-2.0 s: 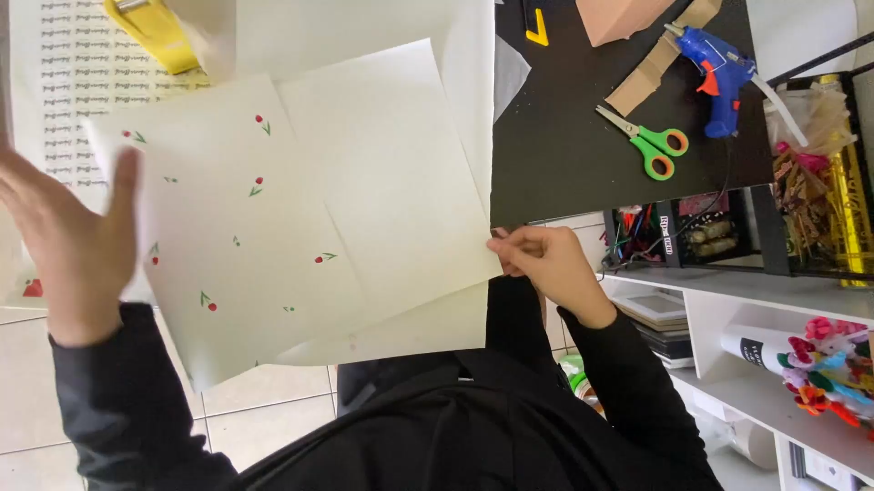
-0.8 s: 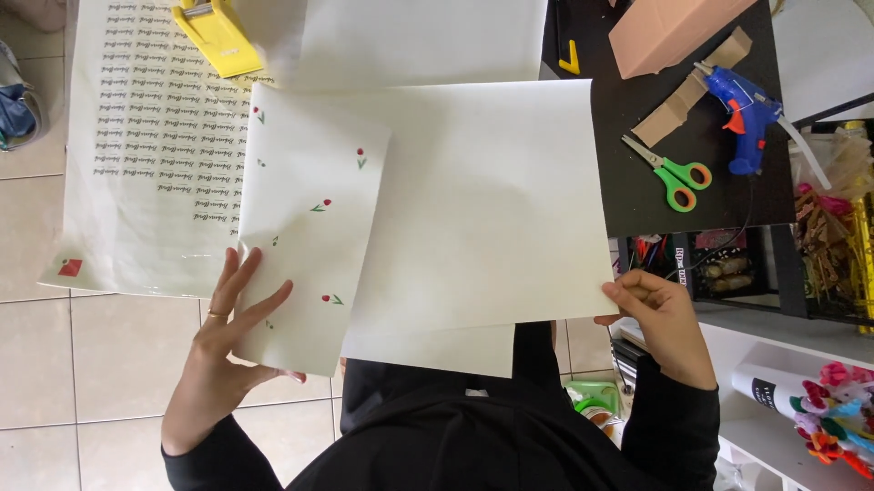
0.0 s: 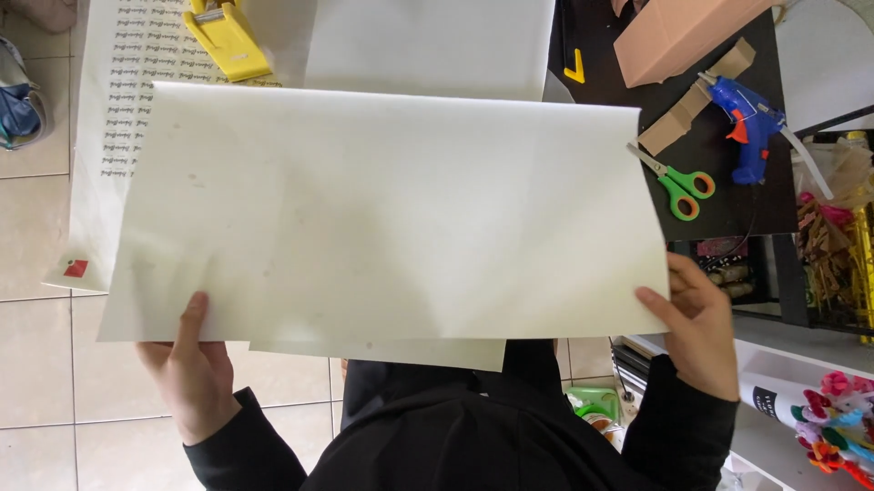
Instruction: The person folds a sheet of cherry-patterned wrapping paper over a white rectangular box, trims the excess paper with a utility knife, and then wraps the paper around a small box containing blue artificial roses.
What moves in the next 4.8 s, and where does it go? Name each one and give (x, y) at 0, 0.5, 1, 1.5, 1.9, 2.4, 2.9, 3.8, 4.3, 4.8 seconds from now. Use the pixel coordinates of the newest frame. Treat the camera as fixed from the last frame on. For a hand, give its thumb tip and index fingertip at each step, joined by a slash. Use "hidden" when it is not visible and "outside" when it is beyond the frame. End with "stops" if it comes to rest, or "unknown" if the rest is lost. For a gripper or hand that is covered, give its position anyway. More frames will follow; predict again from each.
cherry-patterned wrapping paper: (389, 218) (402, 222) (409, 228) (425, 236) (485, 234) (537, 224) (556, 231) (442, 244) (438, 249) (434, 238)
left hand: (197, 295)/(146, 272) (108, 263)/(45, 227) (438, 172)/(435, 123) (448, 179)/(454, 105) (480, 172)/(495, 108) (338, 119)/(338, 73) (426, 294)/(450, 242) (329, 275)/(289, 229) (330, 279)/(302, 232) (349, 187)/(329, 136)
right hand: (637, 295)/(645, 254) (645, 345)/(644, 301) (614, 275)/(610, 274) (641, 274)/(658, 216) (772, 261)/(799, 190) (772, 234)/(770, 198) (834, 232)/(870, 98) (404, 113)/(409, 76) (399, 139)/(440, 132) (430, 152)/(421, 132)

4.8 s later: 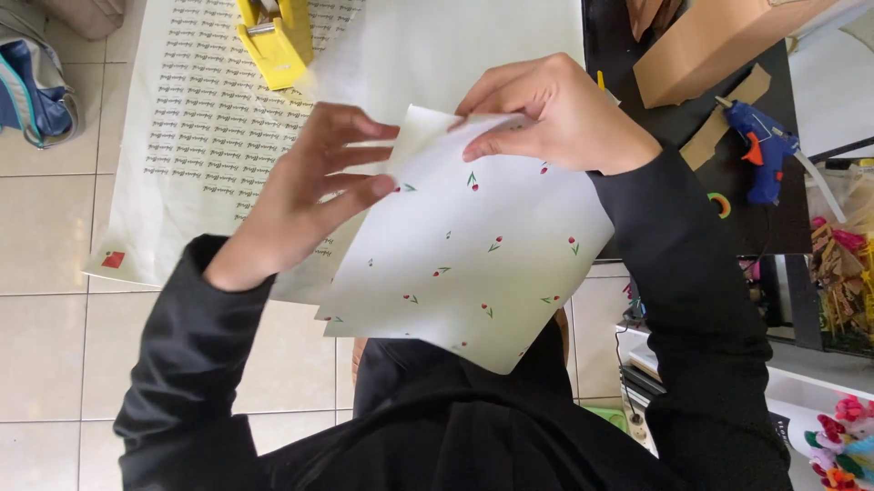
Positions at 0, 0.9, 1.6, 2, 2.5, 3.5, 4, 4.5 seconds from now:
cherry-patterned wrapping paper: (464, 239) (475, 230) (478, 228) (477, 228) (544, 169) (563, 171) (527, 139) (459, 158)
left hand: (391, 186)/(375, 139) (444, 121)/(455, 106) (446, 111)/(462, 111) (450, 106)/(463, 111) (367, 161)/(360, 159) (392, 156)/(379, 154) (306, 70)/(300, 75) outside/(483, 5)
right hand: (464, 158)/(457, 139) (472, 101)/(483, 96) (474, 99)/(488, 86) (479, 90)/(494, 84) (756, 10)/outside (791, 30)/(799, 7) (768, 63)/(815, 38) (570, 219)/(580, 215)

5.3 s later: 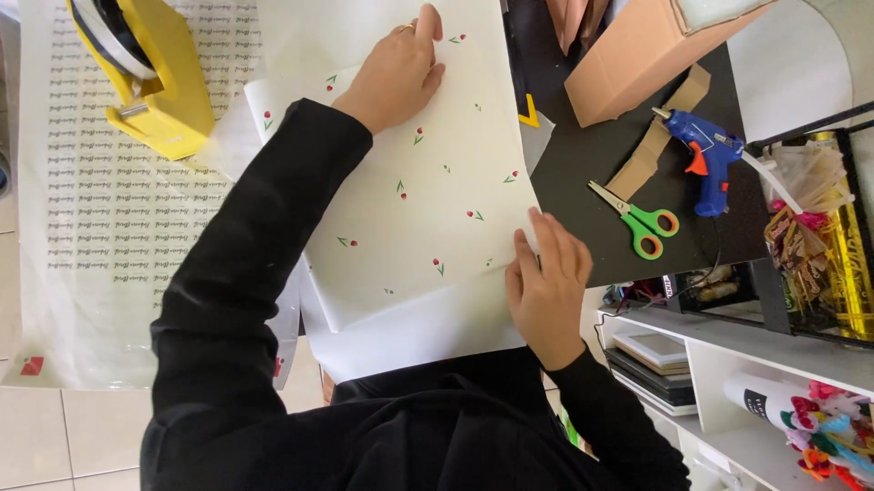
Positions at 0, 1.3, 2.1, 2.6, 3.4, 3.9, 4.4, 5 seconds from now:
cherry-patterned wrapping paper: (403, 177) (402, 182) (401, 179) (398, 174) (398, 177) (398, 176) (400, 179) (386, 338)
left hand: (433, 63)/(435, 44) (390, 226)/(390, 161) (398, 262)/(396, 195) (369, 295)/(382, 244) (286, 206)/(254, 179) (283, 194)/(275, 181) (284, 191)/(303, 195) (349, 247)/(362, 304)
right hand: (524, 253)/(516, 237) (469, 255)/(414, 224) (469, 254)/(414, 223) (466, 254)/(413, 223) (463, 255)/(415, 225) (462, 256)/(412, 225) (459, 253)/(415, 226) (388, 269)/(451, 281)

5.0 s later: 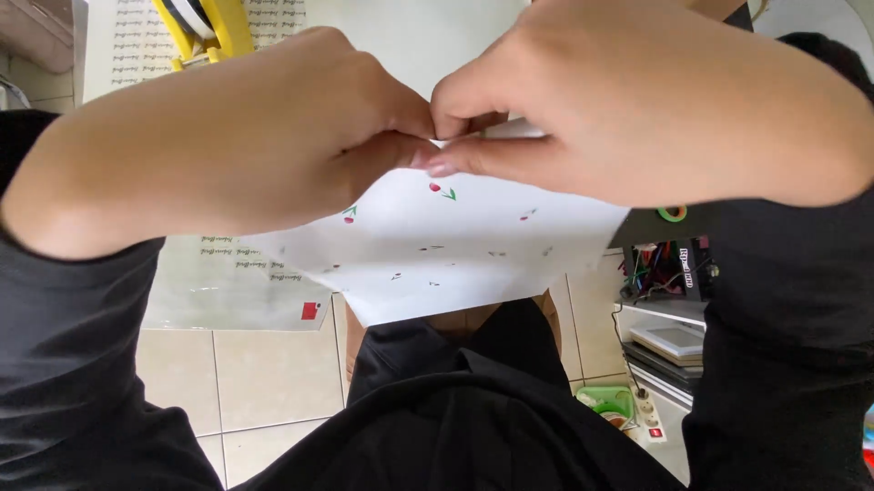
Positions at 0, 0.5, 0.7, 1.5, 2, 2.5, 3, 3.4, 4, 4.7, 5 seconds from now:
cherry-patterned wrapping paper: (437, 232) (393, 261) (415, 270) (398, 144) (392, 138) (391, 125) (394, 138) (391, 138) (392, 130) stops
black and yellow utility knife: (549, 56) (549, 56) (549, 56) (549, 56) (549, 56) (586, 93) (632, 140) (634, 250) (567, 259) (577, 248) (573, 245)
left hand: (409, 141)/(415, 204) (366, 163)/(387, 184) (406, 178)/(410, 213) (239, 59)/(260, 43) (482, 123)/(500, 94) (500, 178)/(522, 148) (510, 215)/(543, 205) (504, 215)/(534, 207) (507, 214)/(540, 202) (507, 222)/(540, 207) (507, 222)/(538, 209)
right hand: (443, 162)/(498, 181) (585, 123)/(577, 136) (463, 202)/(482, 203) (521, 128)/(516, 135) (507, 132)/(507, 158) (536, 47)/(556, 13) (647, 162)/(637, 144) (634, 272)/(644, 242) (577, 273)/(574, 263) (580, 251)/(571, 241) (576, 247)/(564, 236)

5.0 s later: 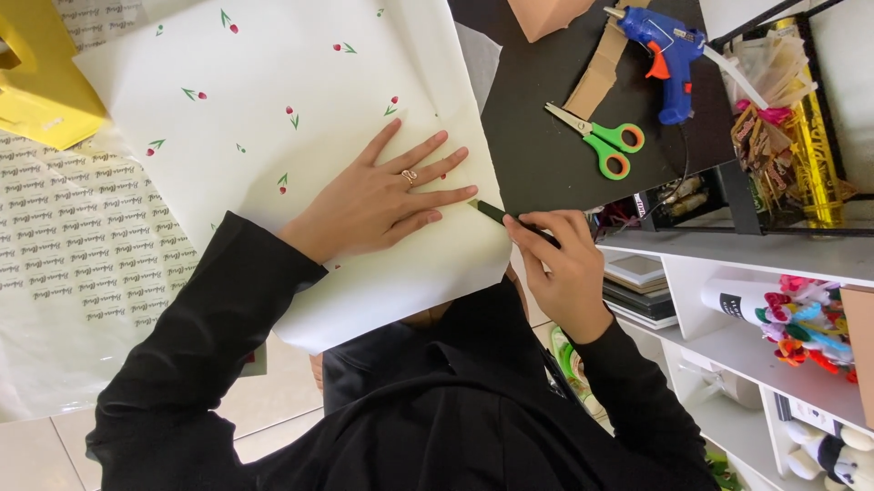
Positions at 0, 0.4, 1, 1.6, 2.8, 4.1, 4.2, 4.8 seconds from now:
black and yellow utility knife: (519, 226) (527, 219) (525, 197) (524, 177) (507, 156) (490, 117) (488, 114) (473, 82)
left hand: (442, 218)/(474, 196) (442, 218)/(477, 198) (442, 217)/(476, 199) (442, 215)/(478, 200) (448, 165)/(416, 95) (452, 141)/(387, 7) (451, 138)/outside (453, 137)/outside
right hand: (521, 231)/(506, 223) (528, 225)/(514, 217) (541, 202)/(513, 196) (530, 182)/(504, 176) (516, 161)/(490, 154) (491, 119)/(470, 112) (490, 115)/(465, 108) (485, 84)/(464, 77)

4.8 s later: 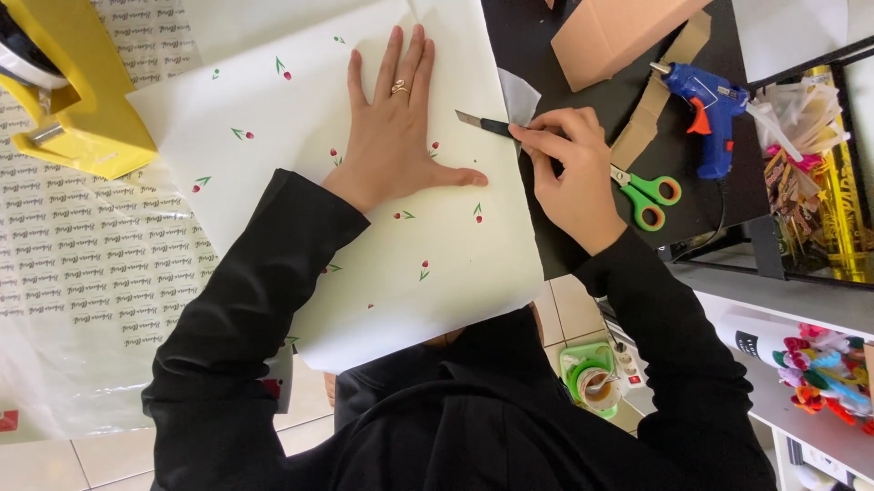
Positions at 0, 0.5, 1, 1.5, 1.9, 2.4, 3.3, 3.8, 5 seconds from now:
cherry-patterned wrapping paper: (325, 170) (326, 171) (325, 169) (325, 168) (325, 170) (325, 169) (326, 168) (328, 171) (330, 197)
black and yellow utility knife: (516, 131) (513, 127) (509, 119) (502, 99) (494, 85) (486, 64) (464, 20) (518, 46) (531, 121)
left hand: (492, 184)/(427, 40) (479, 150)/(421, 42) (481, 148)/(414, 15) (480, 147)/(412, 16) (479, 146)/(411, 14) (479, 146)/(409, 11) (484, 150)/(396, 0) (459, 71)/outside (333, 311)/(360, 280)
right hand: (528, 134)/(508, 128) (524, 130)/(504, 119) (514, 123)/(493, 110) (508, 102)/(484, 91) (507, 88)/(482, 77) (492, 67)/(467, 50) (473, 24)/(448, 7) (531, 80)/(525, 62) (502, 325)/(512, 280)

